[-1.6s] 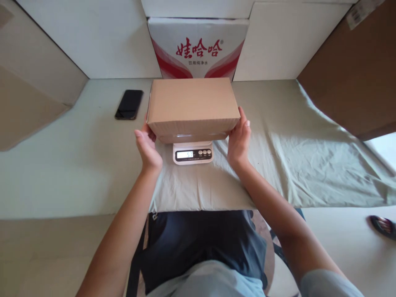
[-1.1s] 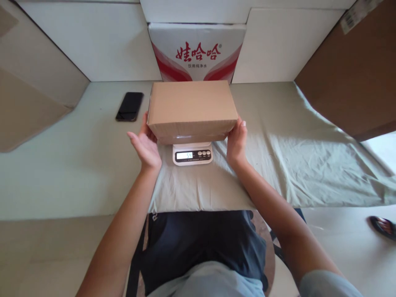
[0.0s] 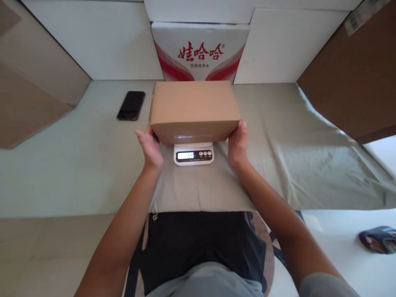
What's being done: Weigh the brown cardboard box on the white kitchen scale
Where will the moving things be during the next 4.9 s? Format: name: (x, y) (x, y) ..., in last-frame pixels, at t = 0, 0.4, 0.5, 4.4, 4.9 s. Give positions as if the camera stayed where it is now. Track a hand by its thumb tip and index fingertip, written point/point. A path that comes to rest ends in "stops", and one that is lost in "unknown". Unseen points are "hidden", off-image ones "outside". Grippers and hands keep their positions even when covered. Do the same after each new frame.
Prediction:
brown cardboard box: (194, 112) (194, 112) (194, 112) (194, 112) (192, 86)
left hand: (129, 129)/(164, 124) (122, 133)/(161, 116) (123, 132)/(162, 117) (143, 81)/(168, 88) (146, 75)/(170, 87)
right hand: (245, 120)/(225, 107) (245, 120)/(222, 108) (246, 120)/(222, 109) (235, 83)/(211, 86) unknown

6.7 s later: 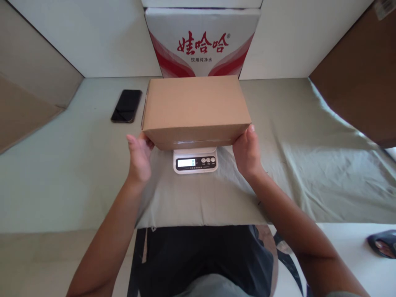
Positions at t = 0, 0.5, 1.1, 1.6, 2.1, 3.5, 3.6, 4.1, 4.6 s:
left hand: (128, 131)/(162, 131) (123, 134)/(162, 130) (126, 134)/(162, 134) (110, 135)/(150, 120) (98, 138)/(143, 113) (97, 120)/(144, 110) (98, 119)/(143, 111) (96, 132)/(147, 113) (105, 128)/(155, 123)
right hand: (257, 118)/(225, 102) (255, 120)/(226, 103) (259, 119)/(226, 102) (259, 116)/(234, 104) (261, 116)/(232, 106) (266, 113)/(226, 104) (270, 113)/(225, 107) (270, 114)/(227, 104) (266, 118)/(226, 105)

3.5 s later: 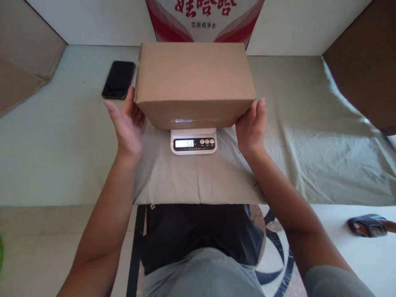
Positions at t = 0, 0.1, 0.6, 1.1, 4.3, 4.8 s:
brown cardboard box: (195, 87) (195, 87) (195, 87) (195, 87) (195, 87) (194, 51)
left hand: (83, 89)/(138, 86) (85, 89)/(137, 86) (84, 102)/(141, 89) (91, 96)/(151, 99) (133, 44)/(164, 58) (139, 41)/(170, 57)

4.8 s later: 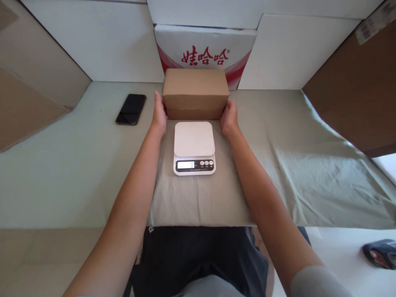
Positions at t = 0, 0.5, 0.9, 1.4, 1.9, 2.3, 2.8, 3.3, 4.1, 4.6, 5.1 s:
brown cardboard box: (196, 93) (193, 79) (192, 112) (194, 117) (196, 120) stops
left hand: (151, 81)/(175, 91) (125, 78)/(164, 88) (130, 123)/(164, 118) (129, 134)/(161, 135) (131, 136)/(166, 133) (129, 134)/(164, 138) (133, 133)/(166, 134) (130, 132)/(163, 131) (133, 130)/(161, 128) (133, 133)/(164, 124) (132, 131)/(162, 124)
right hand: (226, 96)/(219, 97) (243, 79)/(226, 89) (239, 121)/(222, 113) (241, 133)/(223, 119) (244, 133)/(225, 121) (243, 132)/(225, 120) (241, 133)/(224, 121) (249, 129)/(227, 116) (246, 129)/(229, 116) (247, 126)/(229, 112) (247, 126)/(231, 110)

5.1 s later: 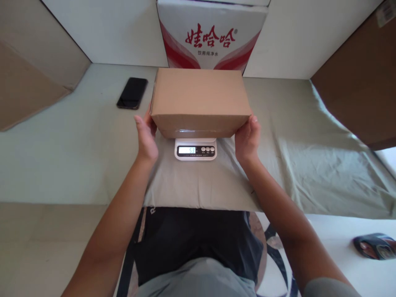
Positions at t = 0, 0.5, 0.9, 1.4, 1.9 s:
brown cardboard box: (200, 103) (200, 103) (200, 104) (204, 93) (199, 55)
left hand: (135, 112)/(164, 109) (131, 112)/(167, 111) (136, 112)/(168, 109) (124, 102)/(168, 108) (142, 38)/(174, 50)
right hand: (251, 110)/(235, 96) (255, 114)/(232, 102) (255, 117)/(228, 104) (257, 113)/(231, 106) (246, 56)/(228, 54)

